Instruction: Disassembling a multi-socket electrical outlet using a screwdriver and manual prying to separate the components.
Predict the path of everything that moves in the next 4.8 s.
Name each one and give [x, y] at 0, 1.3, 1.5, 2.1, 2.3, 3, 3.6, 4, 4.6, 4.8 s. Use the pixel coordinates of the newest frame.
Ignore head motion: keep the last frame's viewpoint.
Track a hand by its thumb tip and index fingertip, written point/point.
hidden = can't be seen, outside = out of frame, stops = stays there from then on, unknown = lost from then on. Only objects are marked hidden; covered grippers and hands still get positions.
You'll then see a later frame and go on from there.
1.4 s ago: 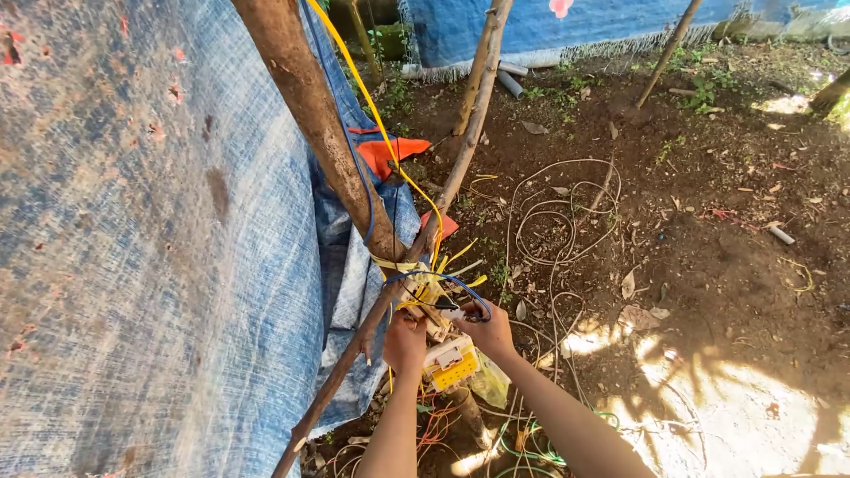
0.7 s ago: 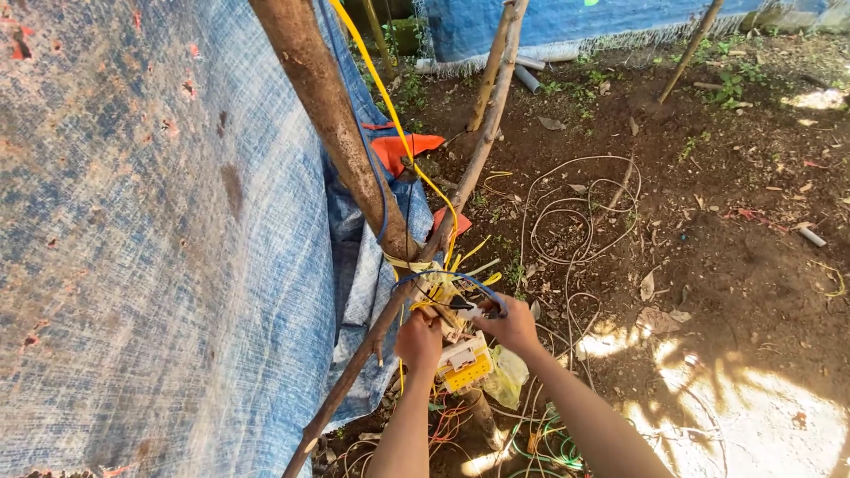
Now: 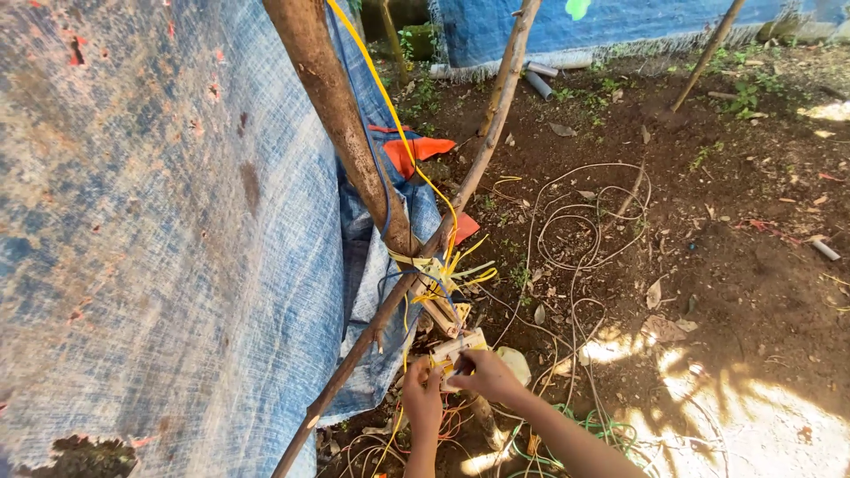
black screwdriver: hidden hidden hidden [524, 462] [530, 446] [526, 441] [531, 431] [521, 428] [509, 446] [517, 453]
orange and cream socket block: hidden outside outside outside outside outside [389, 463] [388, 459] outside outside

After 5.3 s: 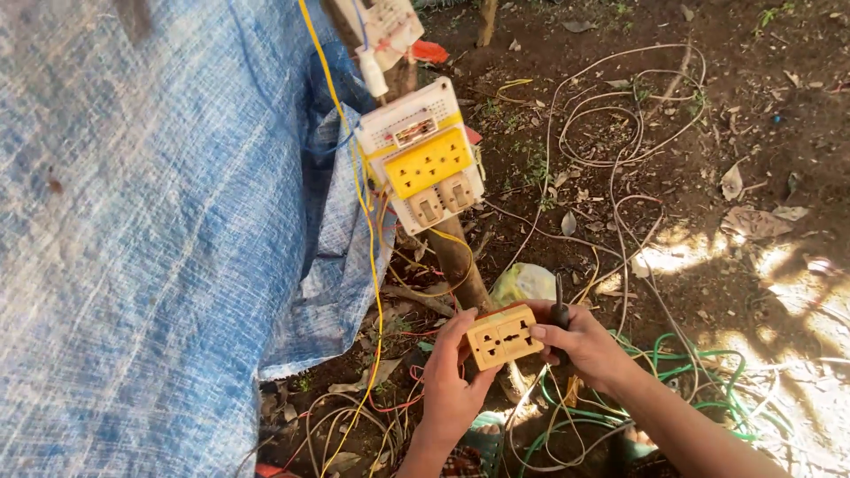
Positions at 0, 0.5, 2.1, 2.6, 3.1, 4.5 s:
black screwdriver: [559, 313] [555, 316] [555, 328] [552, 328] [553, 330] [527, 333]
orange and cream socket block: [505, 336] [515, 257] hidden hidden [417, 460] hidden
white multi-socket outlet with black tape: [411, 350] [411, 350] [411, 350] [411, 350] [411, 350] [415, 308]
right hand: [533, 334]/[518, 312] [535, 314]/[517, 316] [537, 322]/[520, 325] [534, 325]/[518, 324] [533, 344]/[522, 333] [508, 340]/[494, 343]

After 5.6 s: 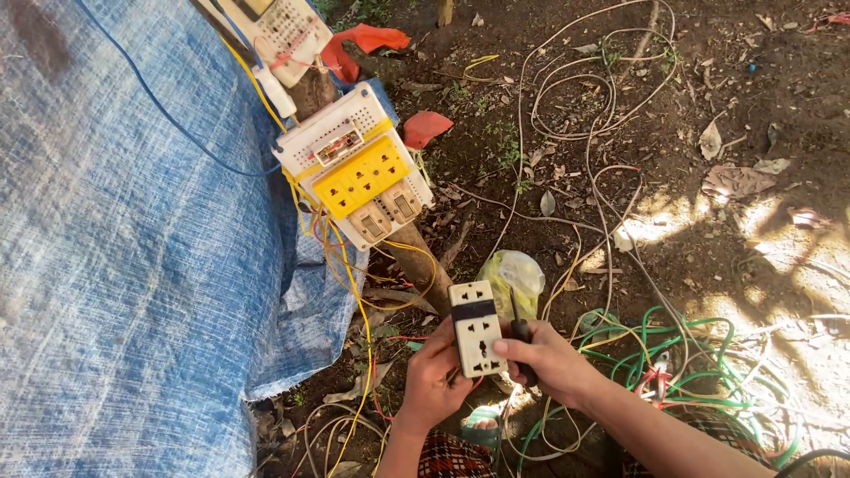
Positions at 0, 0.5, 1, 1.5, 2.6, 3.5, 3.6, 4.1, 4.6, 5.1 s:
black screwdriver: [521, 335] [520, 338] [515, 338] [536, 348] [516, 385] [526, 356] [528, 358] [521, 367] [525, 363] [529, 362]
white multi-socket outlet with black tape: [477, 328] [479, 338] [479, 323] [479, 336] [479, 328] [454, 335] [450, 336] [456, 345] [465, 344] [482, 351]
left hand: [475, 367]/[482, 347] [458, 347]/[462, 311] [488, 347]/[461, 300] [478, 365]/[459, 308] [485, 359]/[460, 304] [455, 367]/[433, 304] [451, 368]/[429, 307] [451, 375]/[432, 311] [469, 374]/[449, 310] [489, 386]/[480, 324]
right hand: [497, 348]/[494, 350] [500, 358]/[494, 357] [488, 371]/[490, 324] [507, 353]/[501, 337] [494, 386]/[499, 381] [500, 363]/[492, 334] [498, 366]/[492, 330] [501, 385]/[489, 319] [491, 377]/[488, 342] [495, 369]/[503, 363]

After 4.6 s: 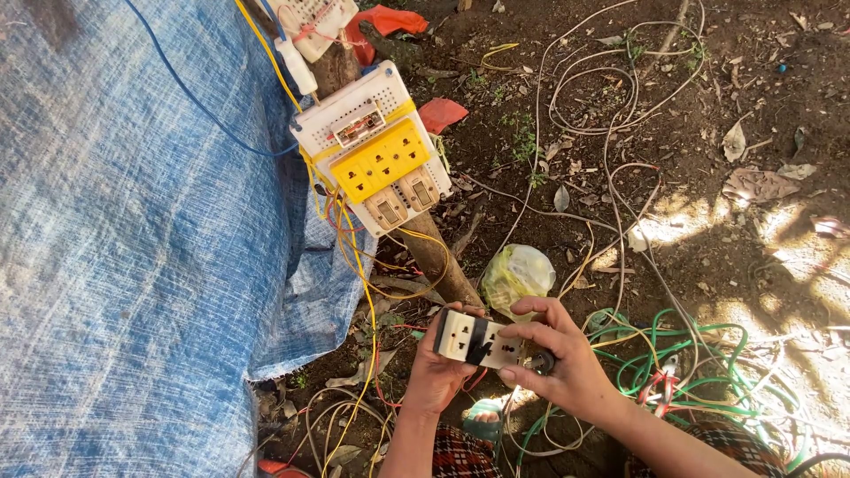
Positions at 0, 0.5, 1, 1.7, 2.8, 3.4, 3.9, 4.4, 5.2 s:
black screwdriver: [537, 361] [541, 361] [536, 332] [595, 307] [542, 264] [461, 189] [465, 183] [476, 184] [459, 185]
white multi-socket outlet with black tape: [477, 341] [494, 348] [501, 357] [345, 396] [405, 436] stops
left hand: [478, 371]/[459, 303] [497, 383]/[490, 319] [499, 383]/[496, 319] [353, 410]/[331, 402] [391, 451]/[368, 436] [467, 199]/[479, 181] [461, 192]/[468, 184] [457, 192]/[465, 173] [436, 189]/[449, 168]
right hand: [501, 375]/[499, 339] [505, 366]/[514, 360] [503, 365]/[503, 326] [575, 296]/[557, 287] [537, 284]/[525, 233] [473, 203]/[460, 174] [472, 202]/[453, 177] [489, 204]/[481, 158] [481, 193]/[488, 178]

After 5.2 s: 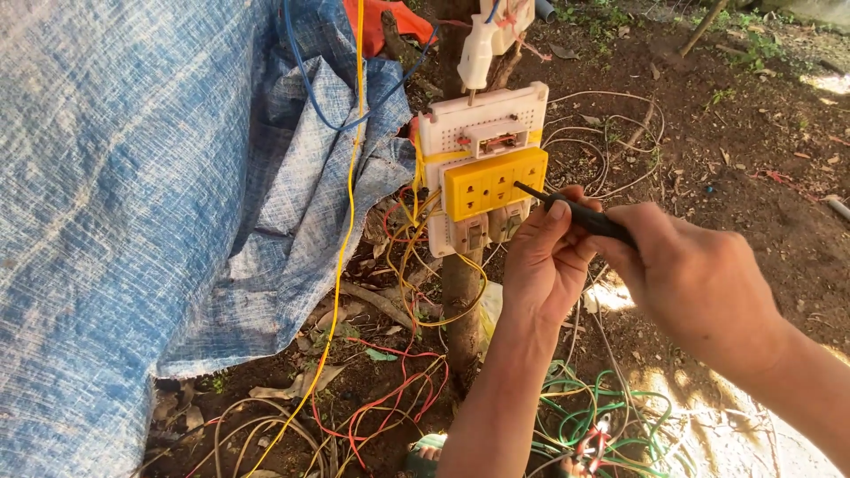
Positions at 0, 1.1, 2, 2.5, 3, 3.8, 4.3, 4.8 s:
left hand: [561, 212]/[574, 193] [553, 207]/[556, 177] [555, 207]/[559, 179] [557, 209]/[565, 179] [552, 205]/[556, 176] [551, 205]/[561, 177] [551, 204]/[555, 177] [548, 205]/[553, 177]
right hand: [610, 234]/[626, 219] [625, 211]/[631, 202] [627, 216]/[633, 203] [617, 223]/[621, 205] [590, 231]/[631, 203] [609, 212]/[638, 222] [599, 217]/[638, 220] [584, 232]/[653, 221]

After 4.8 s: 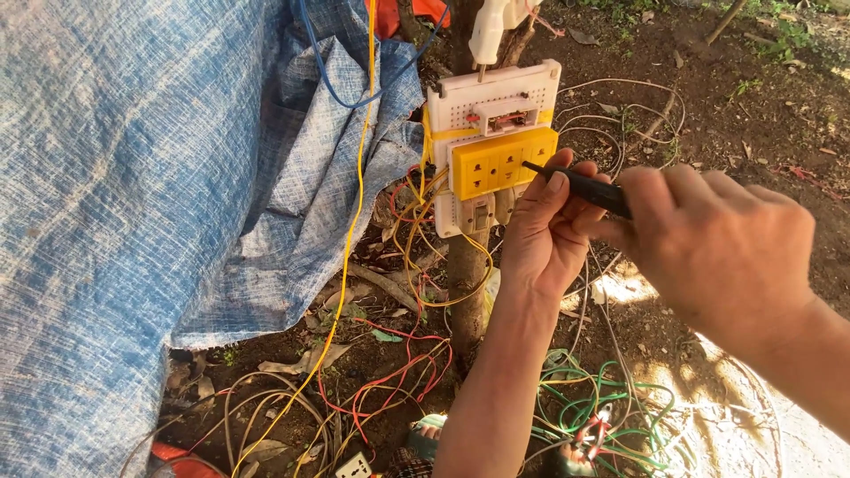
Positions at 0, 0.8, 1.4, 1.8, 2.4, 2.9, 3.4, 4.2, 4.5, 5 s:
black screwdriver: [584, 187] [586, 187] [591, 191] [591, 192] [584, 188] [576, 185] [573, 182] [579, 179] [584, 196] [561, 205]
left hand: [556, 183]/[563, 154] [561, 182]/[564, 153] [562, 186]/[566, 155] [558, 188]/[563, 154] [552, 183]/[562, 151] [550, 179]/[559, 151] [550, 176]/[556, 148] [560, 177]/[566, 145] [564, 189]/[564, 156] [555, 220]/[557, 160]
right hand: [592, 211]/[663, 201] [629, 183]/[656, 202] [599, 223]/[656, 192] [603, 216]/[660, 193] [601, 200]/[643, 208] [585, 201]/[631, 203] [615, 190]/[626, 185] [589, 193]/[641, 203] [592, 212]/[647, 211] [575, 212]/[611, 218]

